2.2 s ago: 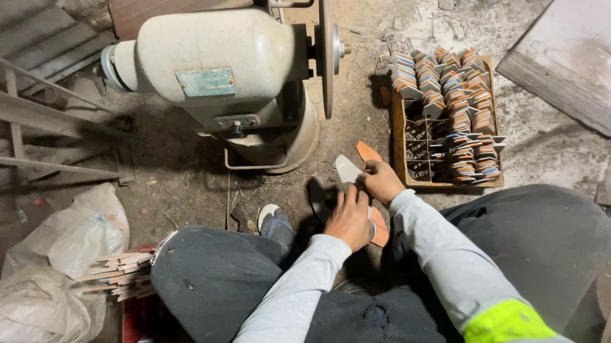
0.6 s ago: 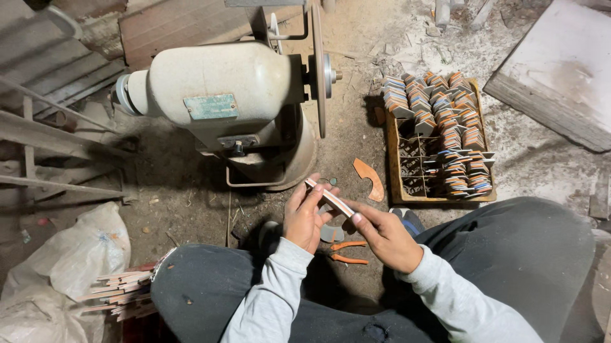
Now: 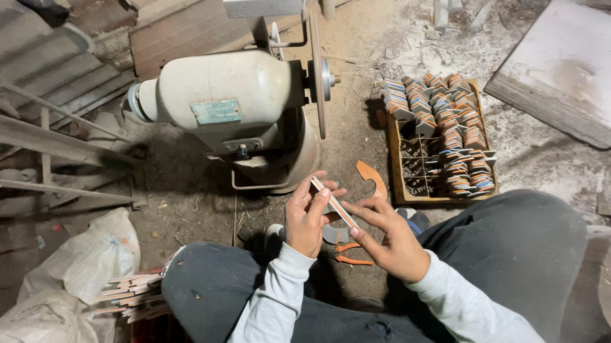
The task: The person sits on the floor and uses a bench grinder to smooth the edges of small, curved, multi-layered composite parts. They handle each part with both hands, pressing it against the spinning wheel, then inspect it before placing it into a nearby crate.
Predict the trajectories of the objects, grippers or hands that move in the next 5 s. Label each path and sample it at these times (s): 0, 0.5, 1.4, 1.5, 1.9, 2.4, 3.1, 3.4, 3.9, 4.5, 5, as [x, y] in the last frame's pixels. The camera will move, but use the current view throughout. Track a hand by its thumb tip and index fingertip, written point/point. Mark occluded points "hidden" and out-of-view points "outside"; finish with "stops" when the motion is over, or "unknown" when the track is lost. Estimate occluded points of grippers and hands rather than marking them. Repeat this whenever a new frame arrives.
stack of curved gray and orange layered pieces: [335, 204] [374, 221] [381, 256] [381, 256] [365, 228] [357, 235] [349, 244] [337, 214] [333, 216] [335, 201] [324, 208]
left hand: [325, 191]/[325, 173] [359, 253]/[362, 212] [384, 278]/[387, 234] [382, 275]/[385, 233] [359, 237]/[359, 211] [355, 230]/[340, 230] [357, 250]/[348, 239] [336, 212]/[328, 213] [294, 192]/[325, 189] [314, 184]/[314, 180] [309, 189]/[311, 175]
right hand: [354, 230]/[347, 203] [379, 223]/[368, 223] [383, 253]/[354, 242] [383, 251]/[352, 235] [367, 239]/[355, 239] [366, 247]/[369, 242] [357, 251]/[368, 258] [346, 229]/[354, 242] [343, 209]/[348, 217] [340, 221]/[341, 203] [343, 238]/[334, 206]

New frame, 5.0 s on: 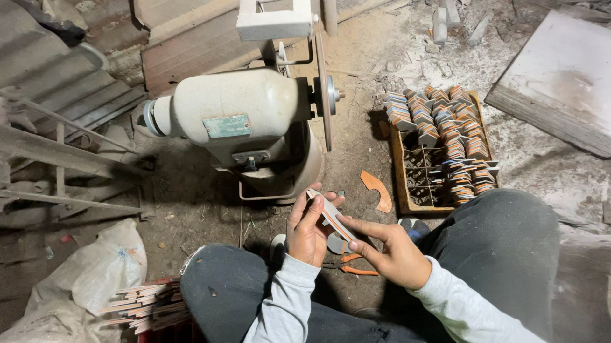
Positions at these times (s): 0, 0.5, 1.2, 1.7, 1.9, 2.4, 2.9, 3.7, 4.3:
stack of curved gray and orange layered pieces: [332, 217] [332, 216] [173, 272] [167, 320] [183, 321] hidden hidden hidden hidden
curved gray flat piece: [336, 244] [336, 244] [336, 244] [336, 244] [336, 244] [336, 244] [323, 217] [353, 154] [336, 160]
left hand: [317, 199]/[319, 185] [327, 202]/[323, 193] [146, 314]/[137, 306] [150, 339]/[154, 325] [163, 340]/[170, 324] [197, 302]/[195, 291] [165, 278]/[156, 271] [352, 201]/[340, 181] [343, 207]/[338, 196]
right hand: [351, 247]/[341, 216] [346, 242]/[348, 222] [289, 284]/[264, 246] [343, 283]/[337, 261] [363, 277]/[355, 254] [354, 249]/[355, 237] [325, 241]/[324, 226] [358, 184]/[351, 142] [356, 173]/[339, 142]

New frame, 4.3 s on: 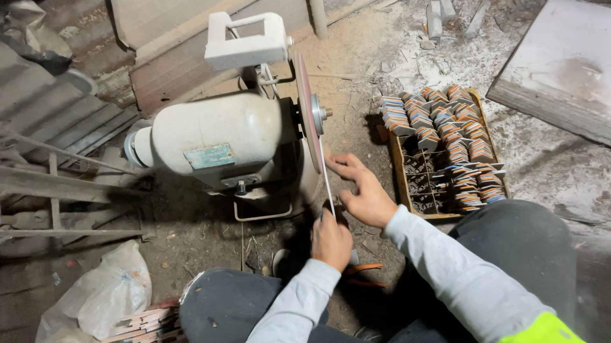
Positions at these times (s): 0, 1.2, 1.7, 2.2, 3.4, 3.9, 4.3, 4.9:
curved gray flat piece: [327, 179] [327, 185] [328, 170] [327, 184] [349, 195] [325, 176] [345, 195] [324, 164]
left hand: [337, 226]/[333, 214] [338, 236]/[327, 213] [333, 211]/[327, 190] [339, 233]/[333, 213] [329, 238]/[322, 205] [336, 217]/[326, 194] [335, 241]/[325, 209] [332, 189]/[332, 181]
right hand: [346, 194]/[326, 164] [346, 206]/[330, 174] [343, 181]/[327, 152] [338, 209]/[327, 171] [357, 212]/[345, 194] [340, 186]/[324, 155] [364, 222]/[345, 191] [334, 173]/[323, 140]

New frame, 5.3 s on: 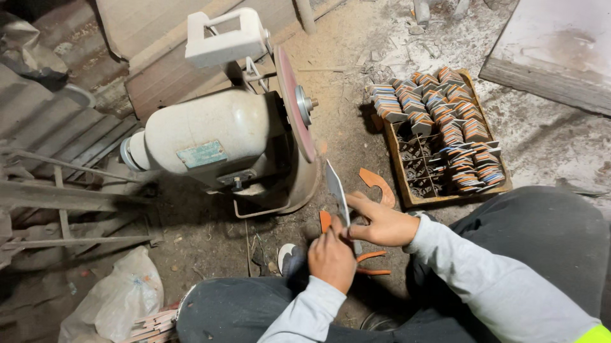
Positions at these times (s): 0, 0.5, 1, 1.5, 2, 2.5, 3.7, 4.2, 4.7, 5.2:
curved gray flat piece: [340, 198] [332, 190] [311, 150] [316, 182] [310, 170] [305, 204] [336, 214] [363, 222] stops
curved orange flat piece: [326, 221] [326, 221] [326, 221] [326, 221] [326, 221] [326, 221] [326, 221] [326, 221] [311, 220] [312, 209]
left hand: [342, 242]/[335, 218] [346, 220]/[325, 180] [324, 180]/[328, 166] [339, 225]/[320, 197] [331, 208]/[331, 187] [312, 225]/[299, 191] [322, 223]/[311, 195] [313, 224]/[301, 202] [316, 230]/[305, 207] [348, 243]/[356, 222]
right hand: [346, 228]/[335, 197] [353, 182]/[356, 183] [330, 163]/[313, 139] [353, 194]/[333, 176] [335, 184]/[318, 157] [364, 197]/[343, 185] [358, 203]/[360, 202] [353, 248]/[352, 226] [334, 238]/[331, 229] [346, 185]/[347, 185]

